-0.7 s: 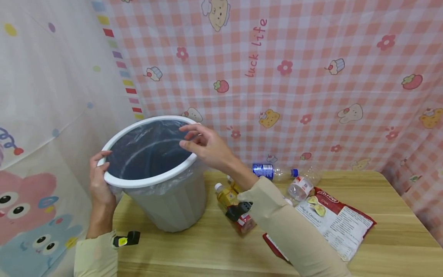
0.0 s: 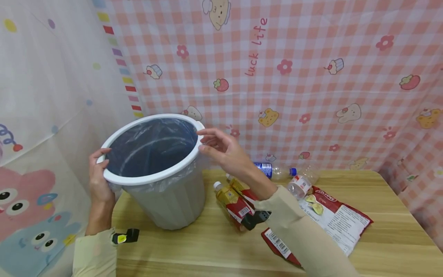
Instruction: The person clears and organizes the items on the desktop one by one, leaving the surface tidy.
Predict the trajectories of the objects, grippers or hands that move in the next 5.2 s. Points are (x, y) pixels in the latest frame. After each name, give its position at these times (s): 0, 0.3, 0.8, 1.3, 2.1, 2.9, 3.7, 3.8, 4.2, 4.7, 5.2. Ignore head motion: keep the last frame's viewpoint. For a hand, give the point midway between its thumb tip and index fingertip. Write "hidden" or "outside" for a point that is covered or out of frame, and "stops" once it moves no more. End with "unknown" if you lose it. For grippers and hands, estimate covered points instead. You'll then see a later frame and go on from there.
red and white chip bag: (334, 222) (334, 222) (334, 222) (334, 222) (334, 222) (334, 222) (334, 222) (334, 222) (334, 222) (314, 229) (314, 227)
right hand: (199, 141) (212, 143) (236, 150) (259, 160) (290, 176) (327, 202) (346, 226) (347, 229) (339, 233) (332, 234) (327, 229)

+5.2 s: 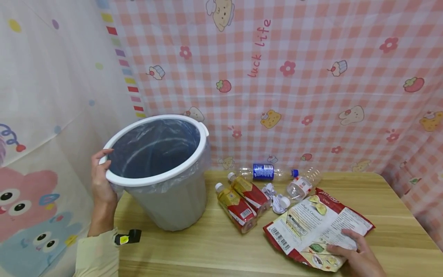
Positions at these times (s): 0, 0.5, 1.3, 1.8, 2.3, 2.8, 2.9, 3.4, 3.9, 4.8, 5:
red and white chip bag: (318, 230) (316, 228) (331, 226) (331, 220) (331, 219) (331, 214) (331, 212) (329, 204) (319, 194) (307, 178) (303, 175)
right hand: (329, 232) (322, 226) (338, 208) (335, 202) (336, 195) (334, 187) (334, 185) (329, 178) (319, 170) (306, 153) (302, 149)

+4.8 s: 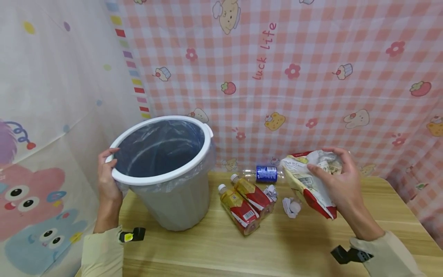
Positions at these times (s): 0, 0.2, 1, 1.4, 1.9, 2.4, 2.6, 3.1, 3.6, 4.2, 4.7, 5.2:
red and white chip bag: (311, 180) (307, 177) (289, 164) (283, 159) (269, 149) (246, 140) (233, 137) (213, 137) (191, 136) (174, 143) (169, 148) (165, 153)
right hand: (310, 155) (306, 152) (289, 140) (284, 136) (272, 124) (248, 113) (237, 109) (217, 108) (193, 107) (175, 115) (167, 121) (160, 130)

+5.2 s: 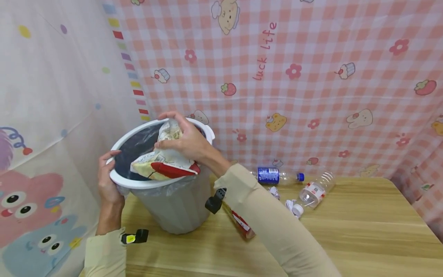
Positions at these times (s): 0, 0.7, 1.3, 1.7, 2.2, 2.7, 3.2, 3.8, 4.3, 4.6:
red and white chip bag: (165, 156) (164, 161) (150, 160) (149, 161) (151, 171) stops
right hand: (159, 133) (156, 142) (157, 140) (159, 138) (164, 135) (163, 134) (164, 134) (165, 132) (186, 132) (200, 135)

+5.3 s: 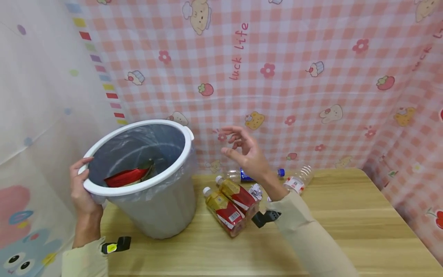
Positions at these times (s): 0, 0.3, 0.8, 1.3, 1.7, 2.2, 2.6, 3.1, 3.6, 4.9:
clear bottle with red and white label: (297, 182) (297, 182) (297, 182) (297, 182) (297, 182) (288, 185) (288, 185) (289, 184) (289, 184) (292, 189)
right hand: (222, 139) (243, 139) (277, 137) (299, 152) (301, 162) (299, 170) (297, 171) (298, 173) stops

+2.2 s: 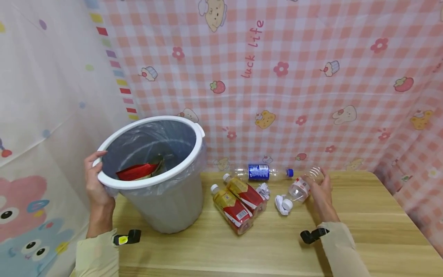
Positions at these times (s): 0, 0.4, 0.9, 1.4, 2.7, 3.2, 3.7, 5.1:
clear bottle with red and white label: (303, 185) (303, 186) (303, 184) (304, 184) (307, 190) (310, 191) (311, 189) (303, 176)
right hand: (308, 170) (306, 172) (307, 174) (306, 174) (309, 175) (314, 176) (314, 172) (305, 151)

